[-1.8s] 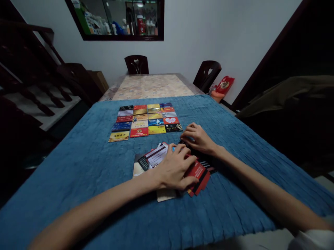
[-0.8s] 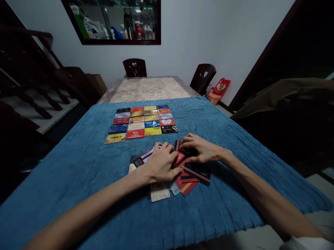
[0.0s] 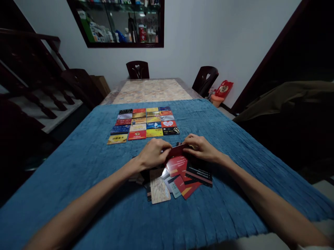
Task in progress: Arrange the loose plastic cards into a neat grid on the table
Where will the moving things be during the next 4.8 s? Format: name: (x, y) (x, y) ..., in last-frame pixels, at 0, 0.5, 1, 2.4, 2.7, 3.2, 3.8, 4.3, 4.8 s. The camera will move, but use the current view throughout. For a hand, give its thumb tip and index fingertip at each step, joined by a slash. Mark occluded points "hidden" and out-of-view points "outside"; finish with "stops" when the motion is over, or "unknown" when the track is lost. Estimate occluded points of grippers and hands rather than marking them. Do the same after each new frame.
red plastic card: (177, 150) (175, 149) (173, 144) (156, 139) (140, 133) (122, 122) stops
left hand: (168, 150)/(172, 154) (166, 150)/(173, 149) (162, 144)/(171, 141) (149, 144)/(154, 133) (135, 138)/(138, 127) (117, 128)/(122, 121) (116, 127)/(122, 123) (116, 127)/(122, 126) (115, 127)/(121, 126)
right hand: (184, 149)/(180, 149) (184, 149)/(178, 145) (182, 147)/(177, 137) (166, 144)/(164, 133) (152, 137)/(147, 126) (133, 127)/(130, 120) (129, 126)/(129, 122) (130, 126)/(130, 124) (131, 126)/(130, 125)

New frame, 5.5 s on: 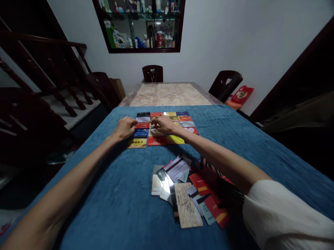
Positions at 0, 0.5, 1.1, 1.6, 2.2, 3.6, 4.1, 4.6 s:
lavender card with magnetic stripe: (176, 169) (176, 169) (177, 170) (177, 165) (173, 157) (164, 152) (160, 153) (160, 151)
left hand: (135, 125)/(138, 125) (158, 143)/(161, 144) (177, 179)/(176, 169) (173, 171)/(172, 170) (165, 158)/(169, 161) (158, 153)/(159, 154) (149, 156)/(155, 148) (151, 159)/(155, 147)
right hand: (157, 128)/(152, 126) (176, 140)/(171, 141) (182, 170)/(176, 163) (184, 171)/(177, 163) (183, 158)/(181, 161) (167, 150)/(161, 147) (171, 153)/(164, 149) (171, 156)/(164, 146)

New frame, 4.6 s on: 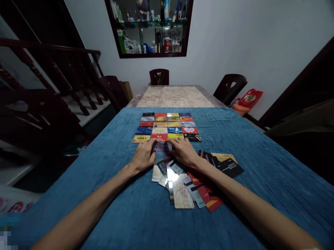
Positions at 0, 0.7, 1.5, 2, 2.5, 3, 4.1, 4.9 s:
lavender card with magnetic stripe: (162, 147) (161, 142) (147, 119) (148, 125) (150, 126) (146, 118) stops
left hand: (153, 152)/(157, 142) (155, 150)/(159, 137) (143, 125)/(146, 119) (146, 124)/(146, 123) (149, 128)/(148, 128) (143, 120)/(145, 117) (141, 119)/(142, 116) (143, 120)/(146, 119)
right hand: (171, 151)/(165, 142) (171, 149)/(166, 137) (155, 124)/(153, 119) (153, 126)/(153, 122) (154, 134)/(155, 128) (151, 125)/(150, 118) (151, 121)/(152, 119) (152, 121)/(153, 120)

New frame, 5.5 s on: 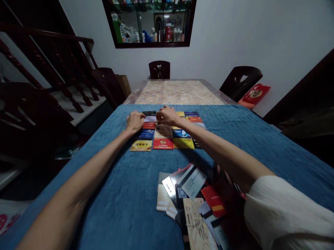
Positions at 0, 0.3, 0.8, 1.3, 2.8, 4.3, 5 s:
silver-gray card with magnetic stripe: (192, 181) (192, 181) (192, 181) (192, 186) (184, 168) (178, 170) (173, 165)
left hand: (142, 118)/(146, 118) (148, 125)/(150, 127) (173, 159)/(174, 159) (198, 199)/(192, 186) (171, 169)/(177, 169) (170, 169)/(174, 171) (159, 165)/(166, 159)
right hand: (160, 120)/(158, 120) (168, 124)/(165, 125) (188, 155)/(184, 155) (192, 176)/(184, 172) (194, 166)/(192, 169) (183, 169)/(178, 167) (184, 162)/(176, 157)

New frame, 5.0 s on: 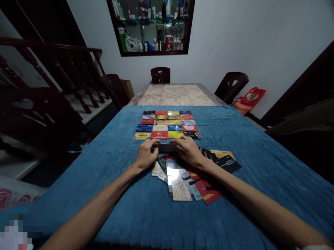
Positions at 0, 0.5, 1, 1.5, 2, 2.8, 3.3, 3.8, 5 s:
silver-gray card with magnetic stripe: (166, 148) (165, 144) (165, 144) (167, 142) (166, 140) (146, 113) (146, 114) stops
left hand: (155, 148)/(161, 144) (155, 145)/(160, 142) (156, 145)/(161, 138) (157, 148)/(161, 135) (157, 146)/(161, 131) (140, 118)/(143, 112) (142, 119)/(144, 117) stops
right hand: (175, 147)/(168, 143) (174, 148)/(167, 139) (175, 147)/(167, 139) (175, 147)/(171, 137) (175, 146)/(171, 134) (155, 117)/(153, 113) (154, 117)/(153, 115) stops

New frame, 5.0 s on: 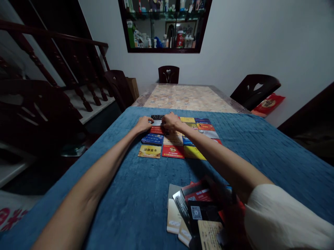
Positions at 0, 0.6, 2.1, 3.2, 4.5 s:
silver-gray card with magnetic stripe: (157, 123) (159, 123) hidden (165, 130) (165, 130)
black card with pink stripe: hidden hidden hidden outside (242, 222)
left hand: (150, 126)/(154, 123) (152, 124)/(154, 121) (165, 135)/(167, 134) outside/(265, 243) (228, 224)/(225, 213)
right hand: (165, 126)/(163, 123) (171, 123)/(168, 119) (180, 125)/(181, 119) (241, 195)/(229, 186) (243, 221)/(231, 206)

